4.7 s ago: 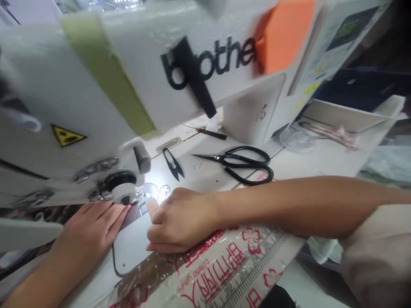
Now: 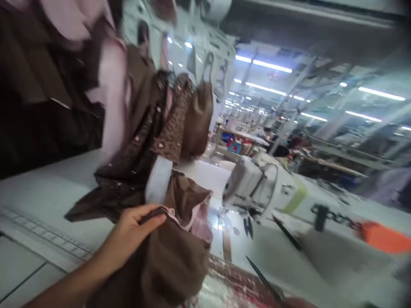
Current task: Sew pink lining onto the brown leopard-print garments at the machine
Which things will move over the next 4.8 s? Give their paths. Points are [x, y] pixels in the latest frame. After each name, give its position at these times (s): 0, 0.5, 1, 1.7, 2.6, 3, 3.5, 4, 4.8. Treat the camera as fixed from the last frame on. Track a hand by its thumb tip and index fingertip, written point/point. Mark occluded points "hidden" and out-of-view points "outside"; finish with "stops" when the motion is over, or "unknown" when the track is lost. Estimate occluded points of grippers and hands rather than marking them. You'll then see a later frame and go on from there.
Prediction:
brown leopard-print garment with pink lining: [170, 240] [168, 238] [160, 244] [160, 244] [158, 243] [162, 243] [167, 237] [162, 240] [129, 204]
large black scissors: hidden [195, 240] [279, 276] [291, 270] stops
left hand: [166, 212]/[167, 209] [162, 207]/[164, 207] [163, 209]/[163, 214] [149, 213]/[150, 213] [159, 211]/[157, 214] [167, 213]/[168, 216] [160, 217]/[158, 220] [151, 205]/[153, 210] [62, 158]/[61, 161]

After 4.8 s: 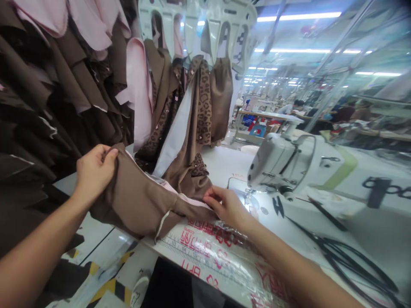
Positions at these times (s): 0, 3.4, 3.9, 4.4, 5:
brown leopard-print garment with pink lining: [164, 188] [175, 156] stops
brown leopard-print garment: hidden hidden [199, 173] [163, 154] [193, 159]

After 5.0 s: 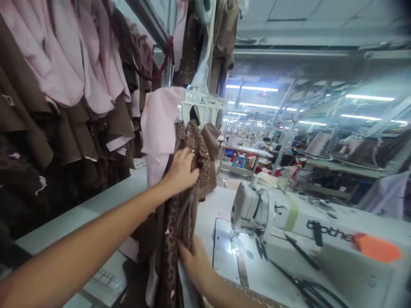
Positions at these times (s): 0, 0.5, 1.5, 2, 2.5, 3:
brown leopard-print garment: [183, 210] [185, 210] [171, 262] [168, 257] [169, 251] [169, 233]
left hand: [192, 169]/[196, 161] [206, 122]/[213, 111] [180, 269]/[182, 278] [230, 217]/[226, 219] unknown
right hand: [176, 238]/[171, 228] [200, 279]/[199, 277] [246, 266]/[242, 267] [227, 296]/[214, 293] outside outside

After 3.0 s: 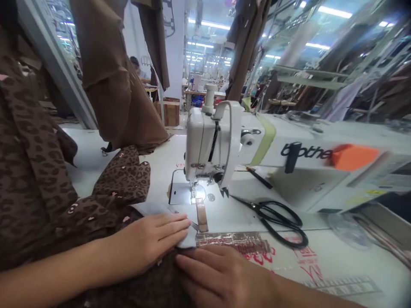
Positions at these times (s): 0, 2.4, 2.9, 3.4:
brown leopard-print garment: [96, 214] [34, 208] stops
pink lining strip: outside outside outside [114, 259]

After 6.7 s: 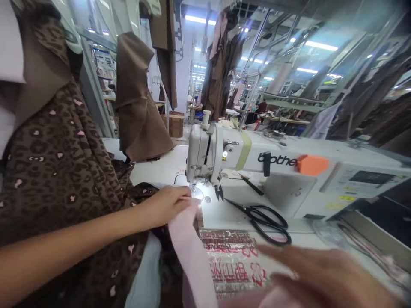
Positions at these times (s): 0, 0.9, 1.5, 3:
brown leopard-print garment: [90, 197] [89, 195] [93, 194] [111, 204]
pink lining strip: [191, 252] [177, 236] [177, 237] [189, 233]
left hand: [187, 206]/[191, 211] [185, 218]/[197, 216] [188, 204]/[190, 204] [183, 201]/[187, 206]
right hand: [265, 274]/[245, 252] [193, 266]/[196, 271] [190, 268]/[199, 271] [198, 206]/[198, 209]

